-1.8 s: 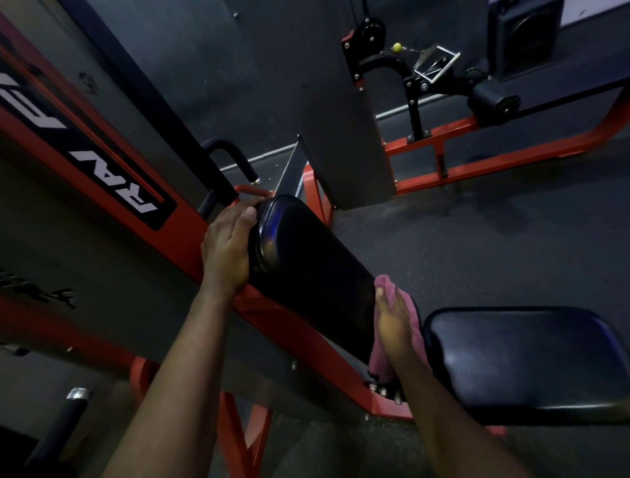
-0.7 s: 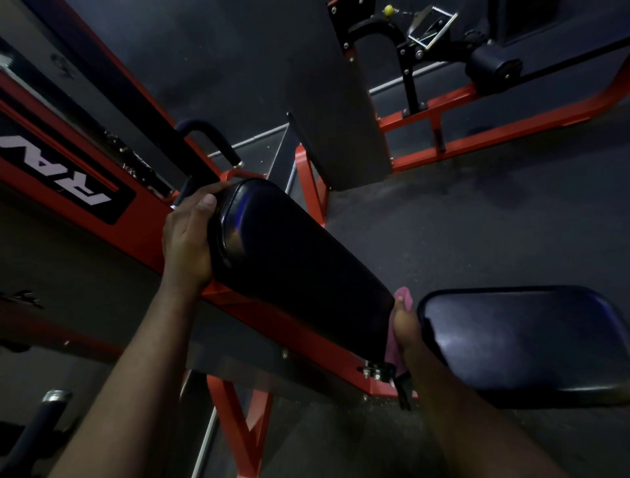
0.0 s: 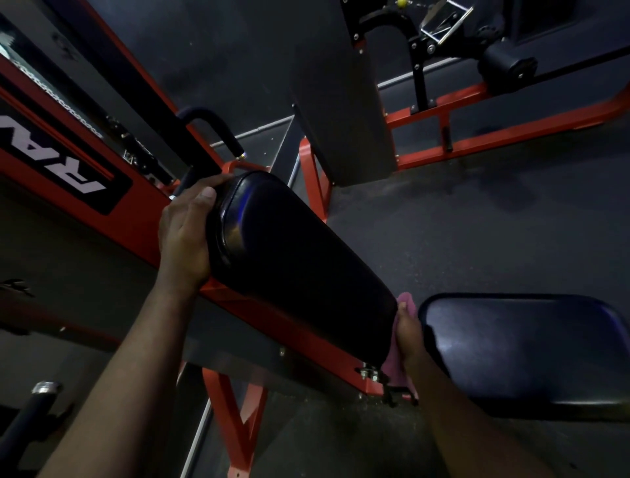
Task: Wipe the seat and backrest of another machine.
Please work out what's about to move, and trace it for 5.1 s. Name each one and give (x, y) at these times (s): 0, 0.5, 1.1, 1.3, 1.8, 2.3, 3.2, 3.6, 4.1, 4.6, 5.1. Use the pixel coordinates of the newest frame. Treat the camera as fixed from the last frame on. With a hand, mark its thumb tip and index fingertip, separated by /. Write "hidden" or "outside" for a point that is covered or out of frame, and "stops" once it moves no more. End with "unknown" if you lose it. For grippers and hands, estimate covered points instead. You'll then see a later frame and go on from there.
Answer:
pink cleaning cloth with black trim: (401, 343) (383, 286) (345, 250) (365, 270) (307, 220) (275, 202) (217, 224) (187, 223) (220, 245) (236, 299) (301, 346)
left hand: (206, 185)/(236, 174) (202, 185)/(234, 175) (202, 185)/(229, 176) (201, 184)/(229, 172) (194, 185)/(222, 183) (180, 189)/(196, 195) (205, 196)/(213, 204) (203, 198)/(202, 203) (198, 200)/(202, 204) (209, 180)/(246, 178) (216, 177)/(241, 163)
right hand: (402, 297)/(396, 301) (363, 254)/(361, 259) (320, 205)/(313, 209) (348, 232)/(339, 241) (281, 167)/(267, 165) (234, 151)/(226, 156) (173, 228)/(197, 188) (174, 242)/(167, 231) (178, 237)/(193, 202) (209, 289)/(219, 238) (270, 310)/(308, 283)

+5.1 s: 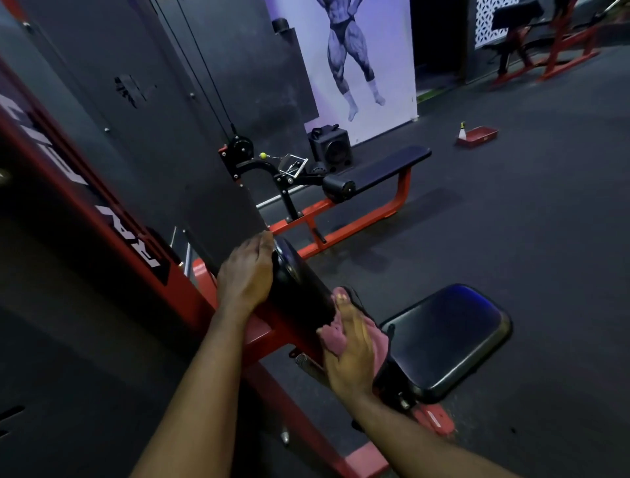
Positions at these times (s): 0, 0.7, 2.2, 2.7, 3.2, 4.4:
pink cleaning cloth with black trim: (354, 335) (359, 345) (369, 386) (388, 371) (375, 378) (574, 232)
left hand: (265, 234)/(263, 231) (269, 231)/(264, 230) (263, 231)/(269, 235) (262, 230)/(266, 232) (266, 231)/(266, 232) (540, 194)/(528, 199)
right hand: (321, 322)/(341, 290) (348, 315)/(350, 309) (388, 344)/(381, 348) (378, 333)/(380, 336) (381, 342)/(369, 346) (615, 160)/(605, 187)

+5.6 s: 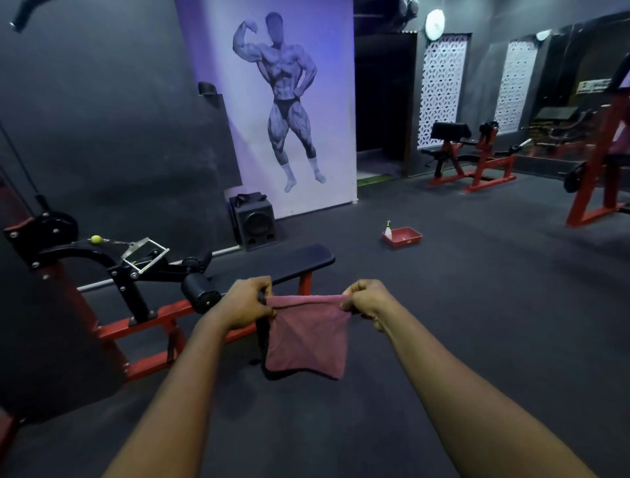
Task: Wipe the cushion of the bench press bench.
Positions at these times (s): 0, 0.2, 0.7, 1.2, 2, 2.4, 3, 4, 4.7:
pink cleaning cloth with black trim: (306, 336) (325, 290) (342, 233) (343, 213) (332, 222) (322, 241) (321, 249) stops
left hand: (270, 315)/(265, 303) (289, 283)/(293, 271) (321, 237)/(314, 229) (326, 209)/(325, 208) (323, 225)/(324, 225) (317, 239)/(310, 241) (326, 244)/(316, 243) (324, 244)/(319, 239) (323, 244)/(320, 239)
right hand: (345, 314)/(345, 303) (346, 272)/(347, 264) (349, 217)/(349, 214) (349, 203)/(348, 201) (337, 219)/(337, 216) (323, 237)/(320, 238) (320, 243)/(320, 243) stops

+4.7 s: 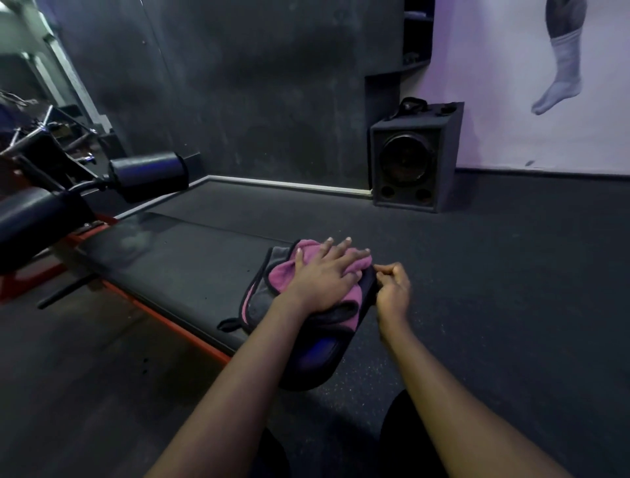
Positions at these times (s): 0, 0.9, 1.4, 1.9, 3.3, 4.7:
pink cleaning cloth with black trim: (307, 284) (303, 296) (309, 284) (305, 285) (285, 303) (300, 256)
left hand: (358, 273)/(370, 249) (344, 298)/(358, 280) (346, 280)/(363, 270) (339, 271)/(353, 249) (167, 281)/(150, 280) (166, 284)/(143, 294)
right hand: (377, 276)/(373, 274) (383, 279)/(375, 273) (383, 279)/(372, 274) (374, 290)/(377, 276) (251, 301)/(272, 272) (283, 243)/(285, 242)

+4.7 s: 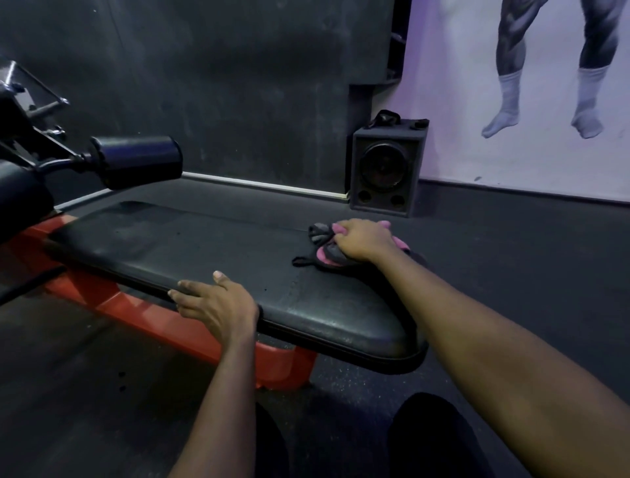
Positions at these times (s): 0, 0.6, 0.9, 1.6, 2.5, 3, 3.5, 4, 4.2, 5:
pink cleaning cloth with black trim: (354, 246) (340, 267) (348, 297) (308, 284) (394, 279) (298, 259) (338, 290) (331, 252) (322, 226) (335, 217)
left hand: (214, 274)/(181, 287) (212, 274)/(181, 287) (181, 263)/(152, 283) (183, 265)/(156, 280) (187, 269)/(156, 281) (187, 267)/(156, 280) (261, 225)/(264, 232) (310, 232)/(313, 213) (301, 194)/(290, 182) (256, 161)/(242, 163)
right hand: (340, 233)/(334, 233) (320, 254)/(310, 243) (299, 314)/(305, 276) (261, 283)/(274, 256) (364, 269)/(380, 250) (266, 258)/(278, 249) (344, 246)/(369, 258) (328, 206)/(330, 190) (333, 179)/(345, 174) (372, 176)/(386, 173)

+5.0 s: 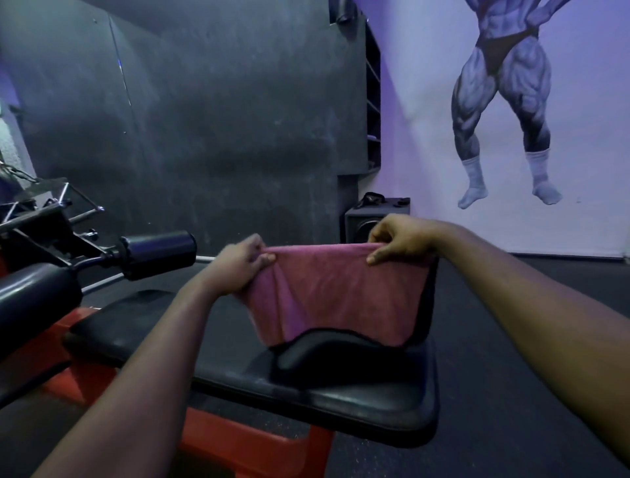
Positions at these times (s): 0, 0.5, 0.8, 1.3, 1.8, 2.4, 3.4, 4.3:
pink cleaning cloth with black trim: (340, 298) (315, 305) (312, 308) (311, 283) (307, 292) (320, 297) (348, 303) (332, 370)
left hand: (272, 256)/(261, 258) (247, 281)/(232, 276) (255, 272)/(237, 270) (211, 253)/(208, 250) (217, 242)/(203, 242) (288, 221)/(300, 206) (307, 274)/(302, 271) (190, 334)/(178, 334)
right hand: (367, 262)/(377, 259) (380, 263)/(403, 266) (384, 272)/(400, 269) (415, 246)/(415, 248) (391, 238)/(394, 239) (308, 241)/(315, 230) (407, 264)/(393, 252) (286, 372)/(282, 344)

